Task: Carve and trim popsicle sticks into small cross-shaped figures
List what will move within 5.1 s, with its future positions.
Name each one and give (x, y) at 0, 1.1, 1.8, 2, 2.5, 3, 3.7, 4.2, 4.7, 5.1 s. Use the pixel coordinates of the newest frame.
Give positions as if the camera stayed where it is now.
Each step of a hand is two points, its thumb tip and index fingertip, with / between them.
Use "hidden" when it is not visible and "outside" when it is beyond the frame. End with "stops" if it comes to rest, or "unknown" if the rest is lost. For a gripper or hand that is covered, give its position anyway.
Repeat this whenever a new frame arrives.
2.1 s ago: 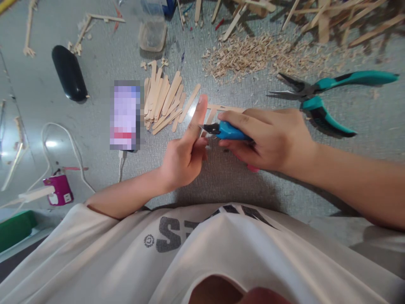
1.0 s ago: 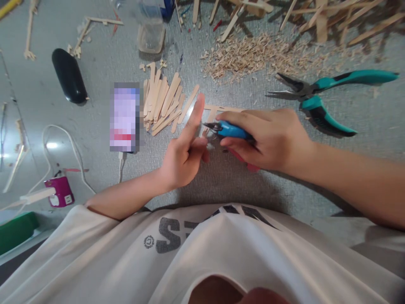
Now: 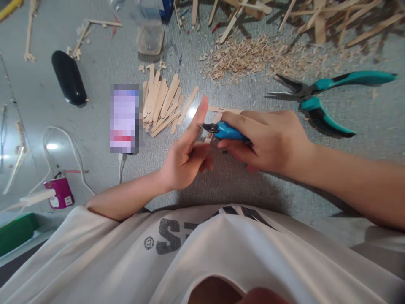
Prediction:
blue utility knife: (228, 132) (232, 127) (225, 130) (223, 130) (221, 130) (250, 100) (225, 131) (230, 123) (234, 125) (232, 128)
short notched popsicle stick: (209, 135) (194, 116) (191, 117) (190, 118) (192, 118) (194, 121) (196, 119) (194, 118) (199, 124) (204, 120)
left hand: (212, 145)/(203, 102) (200, 115)/(191, 126) (198, 129)/(195, 129) (197, 130)/(196, 127) (197, 130)/(190, 136) (196, 132)/(190, 136) (197, 132)/(190, 138) (197, 130)/(193, 134) (200, 114)/(195, 123) (199, 113)/(189, 127)
right hand: (216, 142)/(214, 121) (220, 141)/(218, 118) (216, 143)/(213, 119) (215, 142)/(209, 118) (213, 137)/(211, 112) (223, 127)/(233, 88) (214, 147)/(215, 113) (216, 144)/(224, 114) (217, 142)/(226, 115) (221, 149)/(227, 121)

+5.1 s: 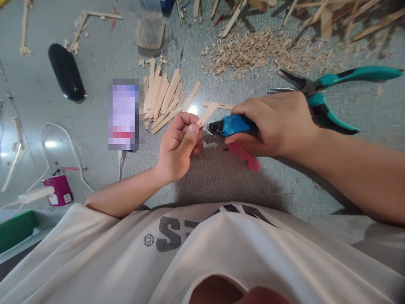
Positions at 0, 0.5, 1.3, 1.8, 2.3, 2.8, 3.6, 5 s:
blue utility knife: (234, 125) (234, 124) (233, 124) (232, 125) (230, 135) (232, 135) (237, 99) (229, 122)
short notched popsicle stick: (206, 116) (204, 111) (203, 112) (202, 113) (208, 128) (206, 129) (188, 107) (189, 110)
left hand: (201, 108)/(191, 123) (204, 119)/(196, 127) (204, 120)/(194, 130) (207, 124)/(192, 134) (211, 149)/(192, 145) (211, 146)/(193, 145) (198, 118)/(184, 128) (197, 118)/(185, 132)
right hand: (223, 145)/(229, 118) (224, 145)/(228, 118) (223, 144)/(229, 118) (224, 148)/(228, 120) (222, 155)/(220, 137) (223, 156)/(227, 138) (236, 120)/(231, 77) (227, 136)/(216, 110)

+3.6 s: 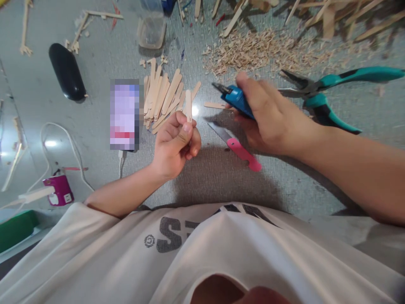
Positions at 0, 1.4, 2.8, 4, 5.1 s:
blue utility knife: (238, 100) (230, 123) (229, 120) (232, 126) (232, 126)
left hand: (199, 119)/(185, 129) (198, 118)/(186, 133) (194, 117)/(186, 133) (196, 122)/(188, 135) (200, 120)/(191, 138)
right hand: (237, 120)/(233, 78) (228, 137)/(217, 111) (232, 131)/(213, 111) (231, 140)/(216, 110) (234, 139)/(216, 108)

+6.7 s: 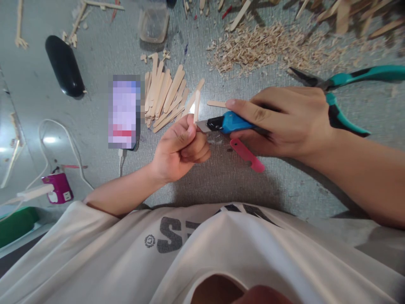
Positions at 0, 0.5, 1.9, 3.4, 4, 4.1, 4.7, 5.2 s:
short notched popsicle stick: (197, 107) (196, 107) (197, 107) (200, 109) (203, 116) (203, 117) (199, 111) (197, 108)
left hand: (196, 121)/(191, 135) (194, 119)/(191, 134) (197, 117)/(191, 134) (207, 119)/(190, 134) (208, 124)/(187, 135) (208, 125)/(188, 135) (206, 123)/(190, 136) (203, 117)/(185, 130)
right hand: (233, 139)/(220, 103) (232, 137)/(219, 103) (230, 139)/(223, 105) (233, 140)/(218, 109) (236, 139)/(217, 132) (236, 137)/(217, 130) (230, 137)/(221, 109) (231, 137)/(223, 108)

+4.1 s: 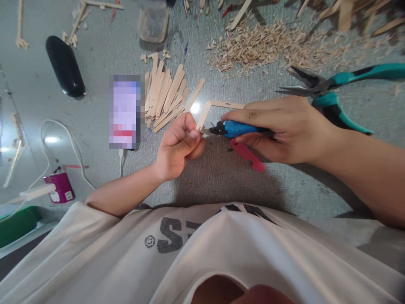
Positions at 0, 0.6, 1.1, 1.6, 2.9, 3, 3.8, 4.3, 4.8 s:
blue utility knife: (236, 129) (234, 126) (234, 125) (235, 125) (232, 127) (232, 127) (230, 122) (233, 118) (231, 122)
short notched popsicle stick: (203, 117) (199, 111) (197, 108) (199, 109) (196, 112) (197, 114) (194, 108) stops
left hand: (209, 125)/(188, 135) (206, 123)/(190, 136) (203, 117)/(185, 130) (197, 115)/(182, 128) (200, 121)/(184, 138) (200, 124)/(185, 140) (201, 122)/(185, 134) (204, 117)/(185, 130) (204, 118)/(185, 132)
right hand: (236, 136)/(217, 130) (230, 137)/(222, 109) (231, 137)/(223, 108) (234, 135)/(224, 107) (230, 137)/(220, 113) (231, 138)/(220, 114) (226, 131)/(218, 104) (225, 132)/(222, 101) (226, 136)/(218, 107)

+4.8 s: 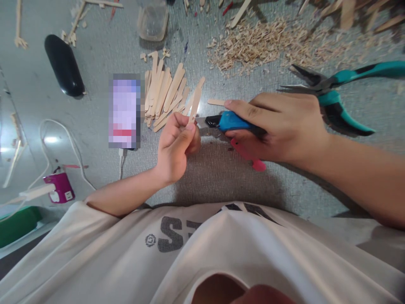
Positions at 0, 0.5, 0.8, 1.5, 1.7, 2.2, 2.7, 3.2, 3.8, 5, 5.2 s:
blue utility knife: (232, 122) (233, 123) (237, 116) (235, 124) (235, 124) (235, 125) (235, 126) (235, 128) (232, 131) (232, 123) (233, 123)
short notched popsicle stick: (195, 105) (195, 109) (196, 109) (197, 109) (198, 109) (199, 109) (199, 109) (200, 115) (198, 118) (196, 107) (198, 107)
left hand: (205, 117)/(185, 132) (209, 121)/(191, 138) (204, 120)/(196, 136) (188, 118)/(196, 135) (189, 118)/(194, 135) (193, 118)/(191, 134) (194, 111)/(188, 132) (199, 119)/(190, 137) (210, 129)/(194, 143) (195, 111)/(190, 131) (194, 115)/(192, 135)
right hand: (226, 135)/(219, 106) (230, 133)/(222, 107) (229, 128)/(224, 99) (232, 135)/(220, 107) (233, 135)/(221, 108) (231, 136)/(219, 109) (232, 136)/(219, 110) (233, 138)/(215, 119) (230, 137)/(216, 125) (228, 135)/(219, 105) (230, 134)/(221, 108)

